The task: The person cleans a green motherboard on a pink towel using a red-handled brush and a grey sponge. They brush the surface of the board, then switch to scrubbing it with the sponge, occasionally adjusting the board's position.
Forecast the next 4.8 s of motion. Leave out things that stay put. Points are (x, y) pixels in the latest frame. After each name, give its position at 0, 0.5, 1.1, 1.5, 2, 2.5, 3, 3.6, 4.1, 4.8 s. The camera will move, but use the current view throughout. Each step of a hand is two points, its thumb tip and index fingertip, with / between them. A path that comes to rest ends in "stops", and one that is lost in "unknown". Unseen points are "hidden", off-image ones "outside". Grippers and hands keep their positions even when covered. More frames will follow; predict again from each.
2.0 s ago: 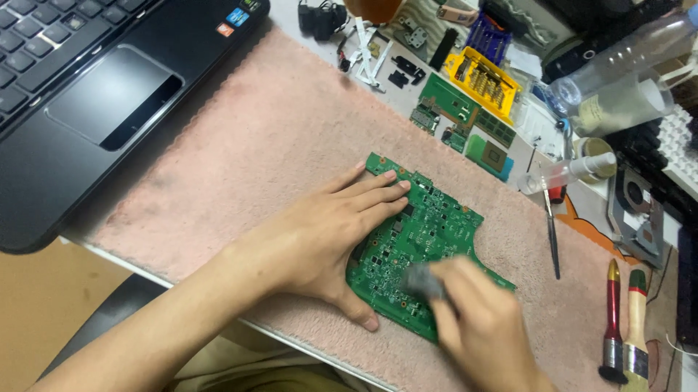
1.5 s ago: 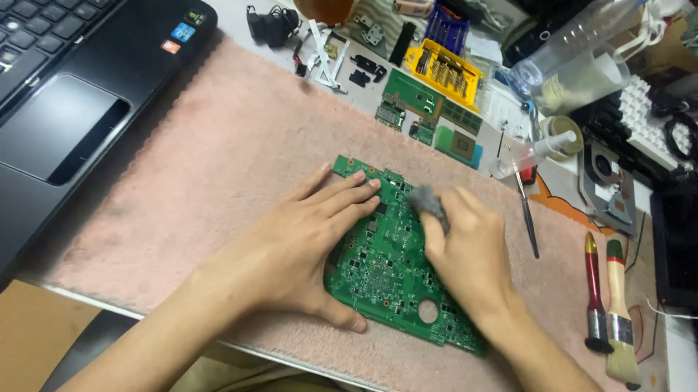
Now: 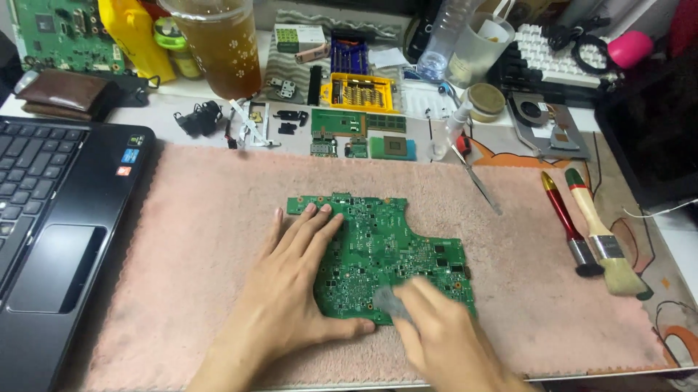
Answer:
grey folded cleaning sponge: (390, 303) (386, 202) (379, 204) (390, 307) (396, 187) (401, 246) (397, 252) (395, 204) (405, 182) hidden
left hand: (374, 334)/(340, 215) (372, 336)/(347, 223) (374, 332)/(345, 223) (369, 334)/(342, 225) (390, 338)/(362, 220) (382, 342)/(357, 229) stops
right hand: (391, 313)/(388, 304) (394, 219)/(388, 209) (389, 219)/(384, 213) (395, 323)/(408, 319) (386, 191)/(388, 184) (391, 252)/(397, 264) (385, 271)/(392, 262) (389, 214)/(389, 216) (409, 195)/(399, 175) (413, 296)/(380, 262)

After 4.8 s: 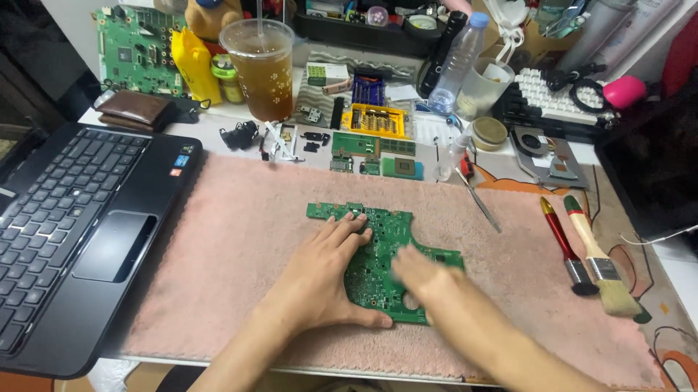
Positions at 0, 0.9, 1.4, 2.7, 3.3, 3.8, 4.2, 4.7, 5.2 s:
right hand: (415, 299)/(386, 266) (422, 297)/(391, 259) (437, 357)/(393, 313) (458, 331)/(423, 314) (449, 308)/(418, 296) (516, 348)/(462, 310) (435, 274)/(390, 276) (494, 305)/(453, 294) (492, 295)/(451, 285)

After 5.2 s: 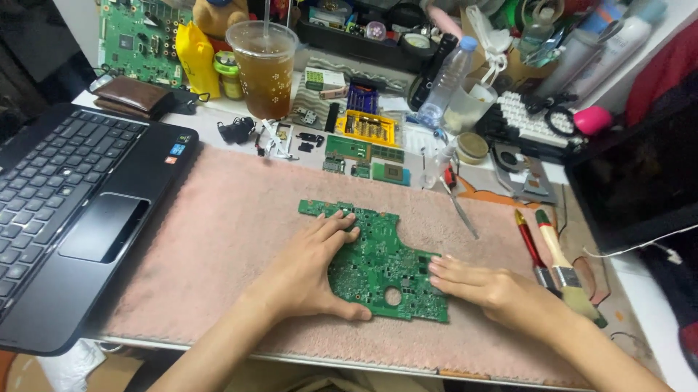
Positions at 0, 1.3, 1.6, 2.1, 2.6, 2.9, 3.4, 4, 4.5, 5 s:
grey folded cleaning sponge: hidden (402, 285) (393, 277) (391, 293) (398, 305) (399, 304) (400, 306) (392, 309) (401, 296) (399, 290)
left hand: (365, 323)/(357, 233) (384, 281)/(382, 273) (363, 274)/(365, 266) (378, 308)/(375, 290) (397, 304)/(399, 295) (385, 286)/(388, 286) (395, 322)/(405, 281) (398, 298)/(390, 290) (414, 306)/(404, 287) (393, 284)/(393, 275)
right hand: (468, 293)/(431, 282) (381, 304)/(389, 271) (392, 293)/(398, 270) (405, 300)/(409, 263) (409, 301)/(424, 287) (416, 306)/(436, 303) (406, 303)/(416, 290) (415, 312)/(424, 304) (414, 290)/(421, 270) (410, 305)/(450, 235)

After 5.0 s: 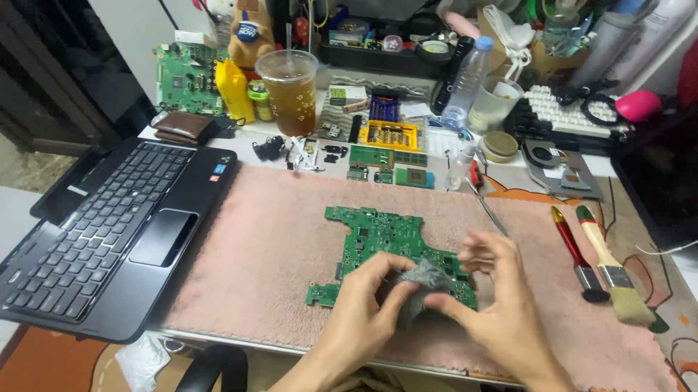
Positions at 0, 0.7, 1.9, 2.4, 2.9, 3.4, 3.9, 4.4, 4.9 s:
grey folded cleaning sponge: (420, 287) (401, 232) (413, 222) (422, 213) (384, 234) (448, 243) (343, 241) (424, 246) (492, 261)
left hand: (413, 281)/(413, 273) (370, 280)/(364, 267) (399, 301)/(377, 240) (407, 306)/(381, 241) (412, 306)/(389, 269) (412, 320)/(389, 268) (403, 284)/(398, 277) (398, 289)/(392, 269) (409, 324)/(399, 283)
right hand: (432, 303)/(470, 232) (388, 243)/(373, 216) (409, 230)/(386, 219) (423, 225)/(396, 210) (376, 236)/(354, 231) (445, 244)/(413, 242) (352, 244)/(331, 239) (417, 245)/(394, 245) (484, 254)/(453, 257)

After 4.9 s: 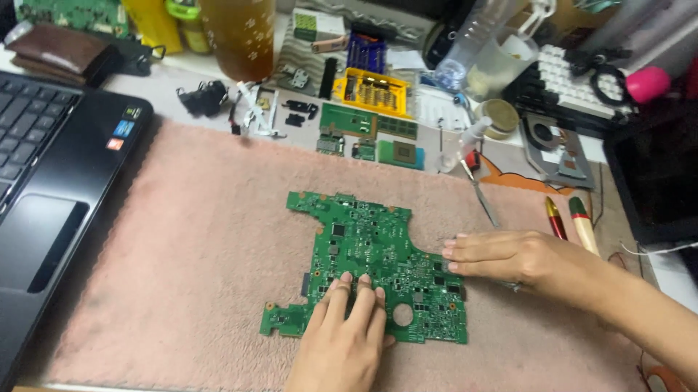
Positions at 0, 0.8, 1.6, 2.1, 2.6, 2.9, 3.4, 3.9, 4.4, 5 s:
grey folded cleaning sponge: (496, 282) hidden (467, 296) (506, 310) (431, 298) (343, 292) (322, 337) (295, 359) (367, 364) (480, 357)
left hand: (388, 339)/(378, 292) (385, 327)/(374, 298) (382, 331)/(368, 307) (381, 330)/(367, 308) (374, 335)/(370, 316) (336, 350)/(305, 304) (292, 340)/(268, 264) (264, 344)/(250, 236) (266, 350)/(270, 254) (264, 344)/(273, 277)
right hand: (487, 273)/(449, 271) (352, 291)/(324, 282) (449, 296)/(420, 286) (495, 308)/(462, 294) (438, 299)/(398, 286) (338, 280)/(306, 267) (362, 353)/(306, 293) (309, 335)/(251, 322) (369, 352)/(321, 365) (503, 356)/(456, 358)

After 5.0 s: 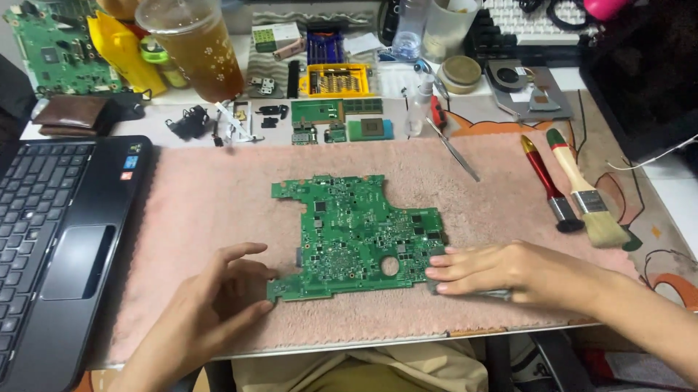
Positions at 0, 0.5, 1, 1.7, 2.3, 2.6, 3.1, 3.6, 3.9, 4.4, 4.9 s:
grey folded cleaning sponge: (464, 290) (406, 266) (463, 271) (427, 218) (352, 245) (346, 216) (334, 252) (303, 170) (282, 170) (287, 188) (278, 177)
left hand: (268, 308)/(265, 253) (345, 306)/(317, 208) (351, 304)/(322, 197) (393, 252)/(369, 192) (336, 221)/(323, 238) (304, 218)/(308, 219) (324, 241)/(332, 225) (343, 244)/(316, 208) (352, 242)/(328, 217) (353, 244)/(329, 217) (350, 242)/(323, 211)
right hand: (489, 287)/(436, 292) (398, 255)/(365, 254) (454, 270)/(419, 266) (429, 221)/(433, 189) (349, 251)/(350, 222) (355, 223)/(365, 207) (334, 252)/(333, 193) (290, 181)/(296, 171) (271, 186)/(281, 178) (289, 200)/(301, 188) (287, 167)/(271, 165)

